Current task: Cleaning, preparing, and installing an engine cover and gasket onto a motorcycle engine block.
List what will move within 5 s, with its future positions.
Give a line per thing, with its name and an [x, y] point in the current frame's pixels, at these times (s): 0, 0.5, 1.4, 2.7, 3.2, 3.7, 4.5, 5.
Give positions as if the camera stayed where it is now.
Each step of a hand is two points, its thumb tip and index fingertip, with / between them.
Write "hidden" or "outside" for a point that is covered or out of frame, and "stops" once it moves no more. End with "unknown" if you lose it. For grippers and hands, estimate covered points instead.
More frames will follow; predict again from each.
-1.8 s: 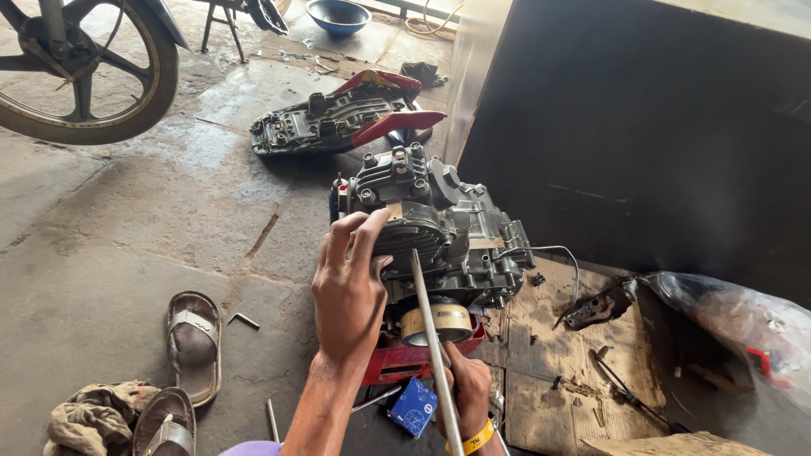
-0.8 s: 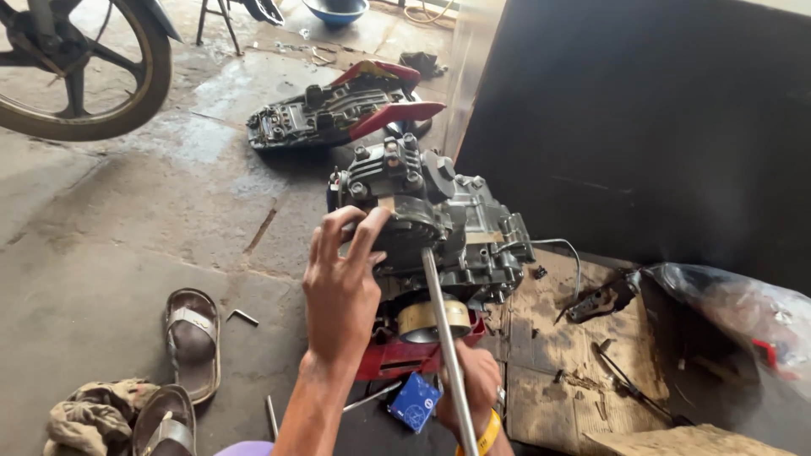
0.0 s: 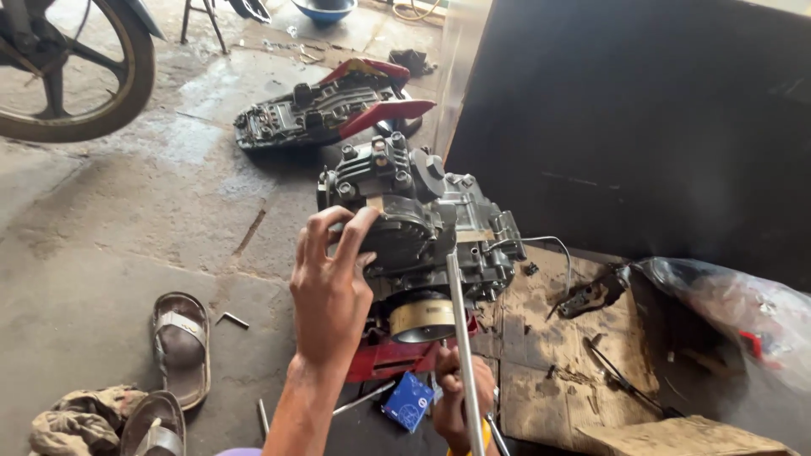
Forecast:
steel T-handle socket wrench: [464, 355] [423, 358] [424, 362] hidden outside stops
round finned engine cover with green gasket: [395, 239] [394, 239] [389, 241] [392, 281] [430, 326] [476, 368] [479, 351] [455, 321]
left hand: [361, 253]/[369, 210] [360, 253]/[368, 211] [354, 256]/[362, 211] [358, 288]/[365, 266] [396, 343]/[407, 338] [443, 380]/[447, 373] [433, 367]/[426, 347] [415, 343]/[403, 318]
right hand: [441, 363]/[435, 349] [432, 373]/[430, 342] [425, 379]/[430, 350] unknown

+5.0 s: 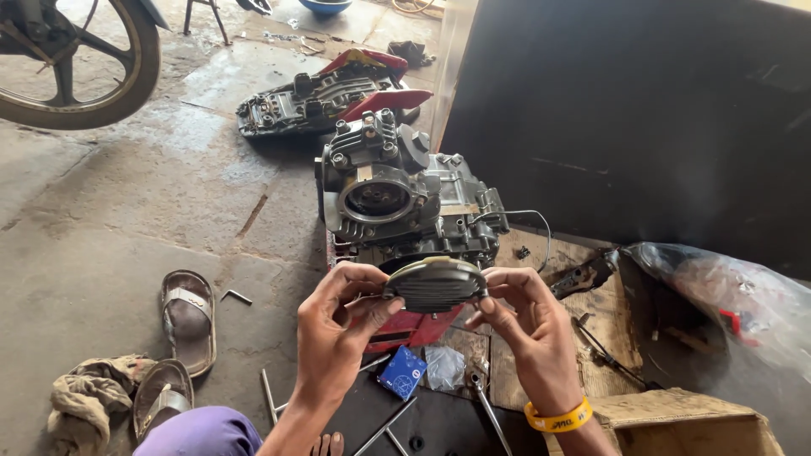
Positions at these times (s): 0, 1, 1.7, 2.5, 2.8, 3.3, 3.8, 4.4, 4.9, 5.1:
round finned engine cover with green gasket: [436, 284] [431, 285] [437, 275] [425, 294] [429, 296] [441, 311] [446, 313] [389, 250] [375, 236] [375, 236]
left hand: [399, 303]/[388, 281] [391, 284]/[391, 266] [380, 279]/[391, 263] [367, 300]/[360, 266] [365, 305]/[362, 275] [371, 315]/[368, 289] [373, 316]/[371, 296] [349, 268]/[345, 248] [339, 253]/[332, 237] [337, 251]/[329, 234]
right hand: [484, 302]/[485, 283] [472, 312]/[484, 283] [487, 298]/[490, 274] [477, 306]/[484, 286] [480, 304]/[488, 285] [499, 311]/[511, 296] [507, 312]/[531, 297] [438, 262]/[442, 240] [418, 240]/[420, 217] [417, 239]/[418, 216]

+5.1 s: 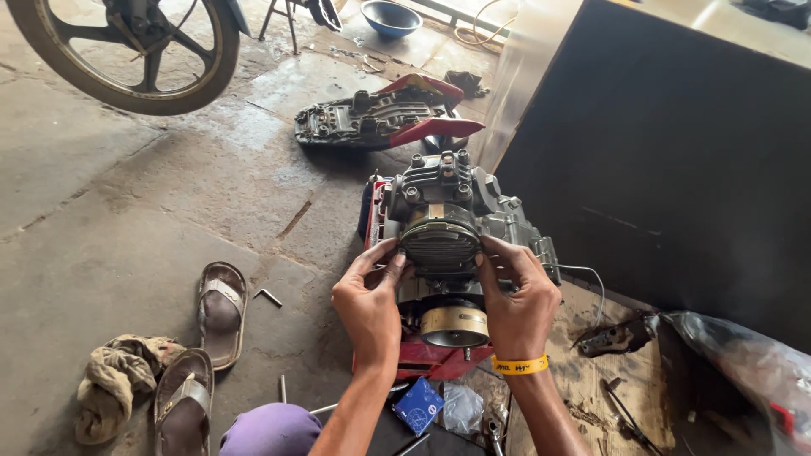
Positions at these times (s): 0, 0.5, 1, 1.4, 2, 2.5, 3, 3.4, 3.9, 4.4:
left hand: [402, 256]/[396, 238] [404, 255]/[397, 237] [408, 251]/[402, 237] [410, 252]/[401, 238] [424, 255]/[400, 233] stops
right hand: [482, 257]/[487, 235] [483, 252]/[488, 231] [486, 250]/[492, 230] [492, 251]/[498, 228] [493, 243]/[501, 220] [489, 244]/[498, 222] stops

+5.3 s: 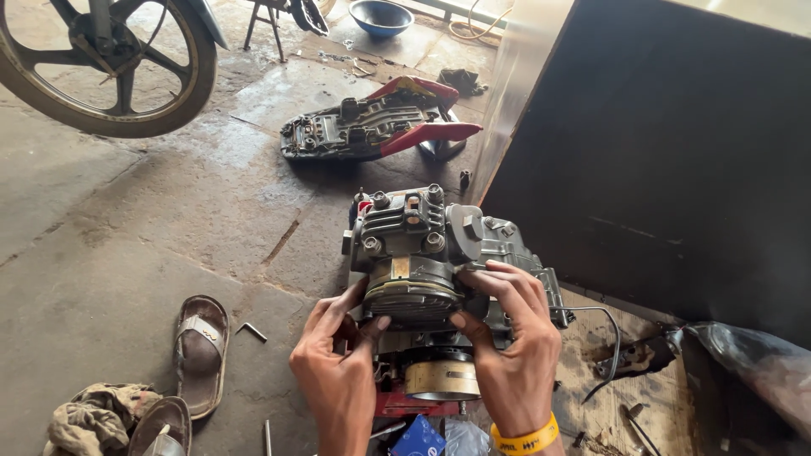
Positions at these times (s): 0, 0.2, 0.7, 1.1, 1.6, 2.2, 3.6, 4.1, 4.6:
steel T-handle socket wrench: hidden hidden hidden hidden hidden hidden outside outside [467, 454]
round finned engine cover with green gasket: [412, 304] [414, 304] [416, 308] [416, 310] [416, 306] [413, 306] [394, 303] [397, 311] [392, 313]
left hand: [387, 326]/[360, 276] [387, 325]/[363, 276] [388, 328]/[366, 282] [386, 324]/[371, 283] [387, 323]/[371, 280] [408, 329]/[377, 286] [390, 307]/[343, 284] [394, 315]/[344, 288] [394, 321]/[344, 293]
right hand: [455, 315]/[468, 276] [455, 316]/[469, 276] [460, 313]/[475, 278] [457, 318]/[472, 281] [464, 319]/[472, 278] [462, 317]/[471, 280] outside unknown

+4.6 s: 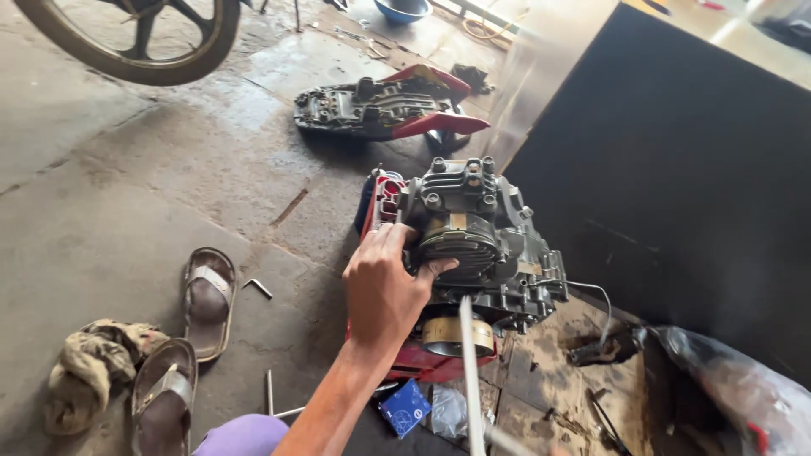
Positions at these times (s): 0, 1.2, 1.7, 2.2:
steel T-handle socket wrench: [473, 399] [454, 368] [466, 380] [472, 368]
right hand: [556, 446]/[542, 431] [532, 396]/[529, 397] [537, 408]/[539, 388] [536, 402]/[541, 398]

